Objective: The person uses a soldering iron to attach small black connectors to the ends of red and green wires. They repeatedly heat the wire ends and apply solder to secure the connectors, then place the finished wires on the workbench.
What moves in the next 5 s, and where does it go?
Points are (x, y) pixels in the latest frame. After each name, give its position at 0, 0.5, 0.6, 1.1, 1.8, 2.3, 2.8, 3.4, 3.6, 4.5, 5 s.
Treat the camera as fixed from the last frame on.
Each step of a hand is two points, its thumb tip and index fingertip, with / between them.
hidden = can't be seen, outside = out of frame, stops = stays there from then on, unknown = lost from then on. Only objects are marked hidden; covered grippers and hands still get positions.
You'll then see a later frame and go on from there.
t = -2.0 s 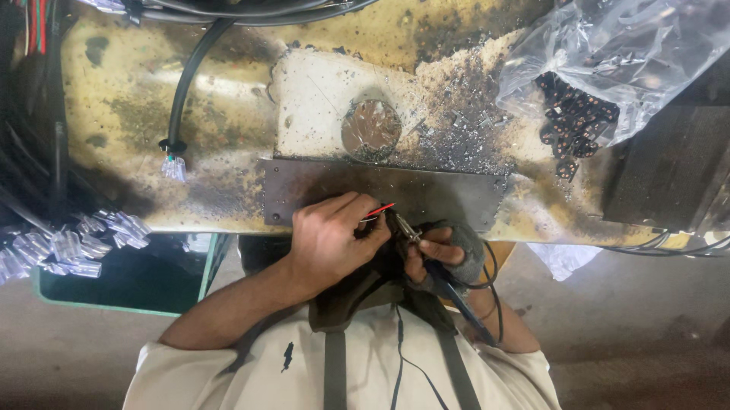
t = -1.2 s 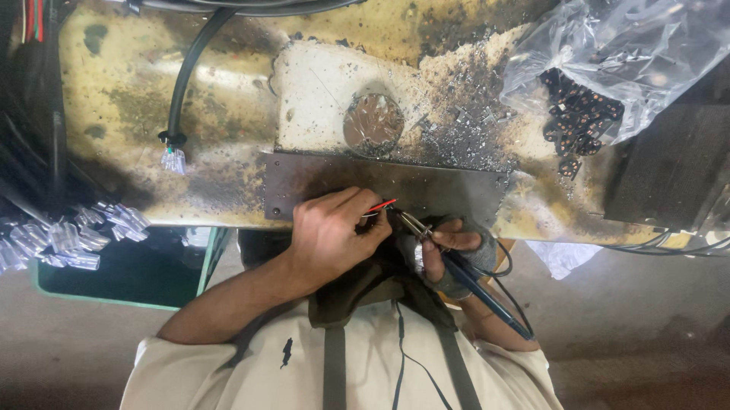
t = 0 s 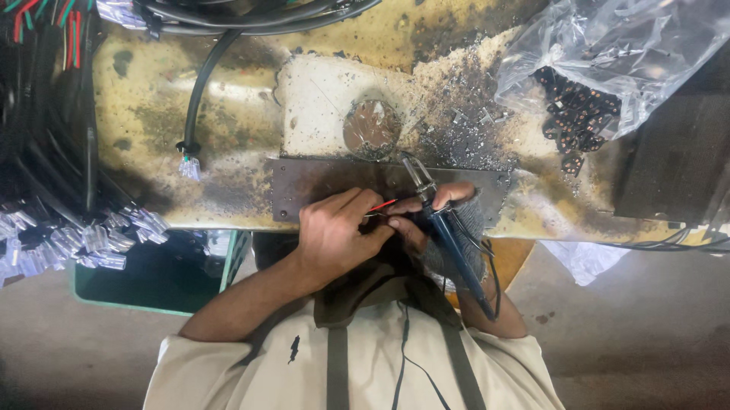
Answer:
soldering iron with blue handle: (445, 231) (434, 234) (433, 234) (441, 237) (438, 238) (413, 235) (409, 238) (414, 242) (429, 248) (436, 280) (452, 275)
black cable with red and green wires: (379, 208) (377, 207) (377, 207) (384, 206) (362, 177) (373, 204) (367, 217) (367, 210) stops
left hand: (388, 220)/(371, 210) (384, 217)/(369, 208) (382, 217)/(371, 206) (379, 212)/(379, 204) (366, 162)/(351, 167) (366, 210)/(362, 207) (376, 223)/(377, 224) (366, 207)/(364, 198) (371, 206)/(364, 201) stops
right hand: (395, 215)/(423, 204) (388, 208)/(426, 202) (388, 211)/(422, 204) (398, 203)/(404, 204) (391, 215)/(402, 208) (377, 219)/(395, 210) (377, 231)/(402, 220) (396, 217)/(398, 219) (405, 225)/(423, 207) (423, 240)/(434, 238) (427, 235)/(433, 235)

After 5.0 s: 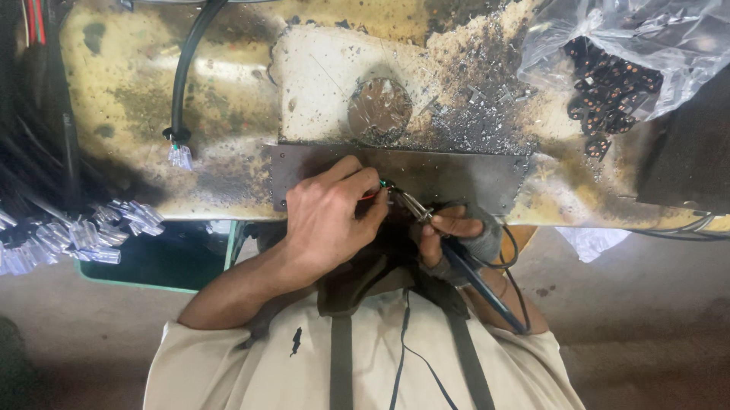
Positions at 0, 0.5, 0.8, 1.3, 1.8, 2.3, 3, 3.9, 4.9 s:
soldering iron with blue handle: (460, 260) (454, 265) (465, 260) (452, 265) (524, 224) (592, 121) (531, 182) (506, 208) (485, 220)
right hand: (434, 218)/(441, 219) (429, 231)/(440, 227) (433, 231)/(446, 223) (429, 233)/(441, 228) (486, 176)/(506, 171) (595, 80)/(605, 79) (495, 151)/(546, 142) (507, 180)/(501, 163) (435, 177)/(477, 165)

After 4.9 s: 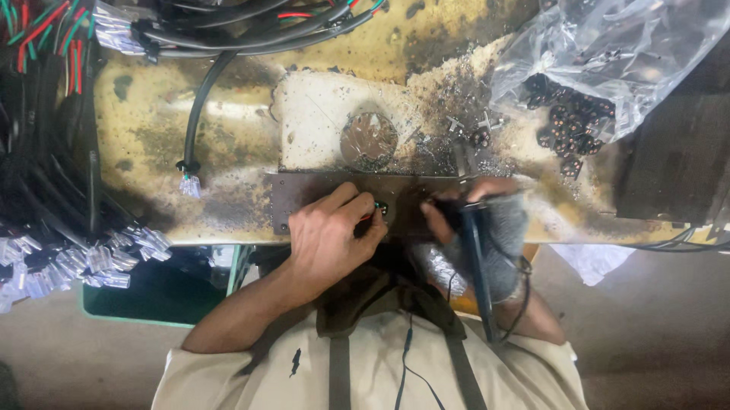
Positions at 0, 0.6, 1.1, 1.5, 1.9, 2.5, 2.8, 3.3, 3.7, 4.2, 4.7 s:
soldering iron with blue handle: (473, 239) (424, 242) (424, 237) (438, 240) (457, 239) (451, 235) (460, 229) (451, 234) (447, 238) (431, 248) (442, 286)
black cable with red and green wires: hidden hidden hidden (70, 203) (374, 235) (380, 228) (388, 231) (367, 229) (351, 183) (367, 219) (373, 216)
left hand: (378, 215)/(364, 217) (362, 221)/(342, 200) (154, 134)/(86, 97) outside (365, 252)/(358, 239) (379, 219)/(379, 238) (392, 237)/(383, 231) (380, 224)/(376, 216) (358, 184)/(353, 178) (377, 212)/(372, 206) (379, 218)/(372, 210)
right hand: (425, 201)/(462, 188) (394, 215)/(420, 205) (389, 210)/(420, 202) (401, 212)/(430, 200) (414, 214)/(443, 206) (405, 211)/(415, 208) (410, 217)/(424, 207) (399, 215)/(419, 208) (400, 220)/(436, 208) (395, 231)/(424, 210) (427, 247)/(443, 246)

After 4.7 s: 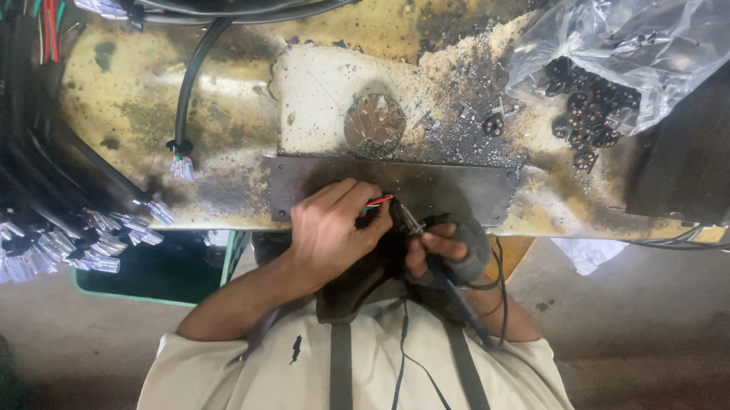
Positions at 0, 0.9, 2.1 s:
soldering iron with blue handle: (443, 274) (457, 272) (455, 236)
right hand: (429, 234)/(446, 235) (436, 242)/(437, 244) (412, 213)/(440, 202)

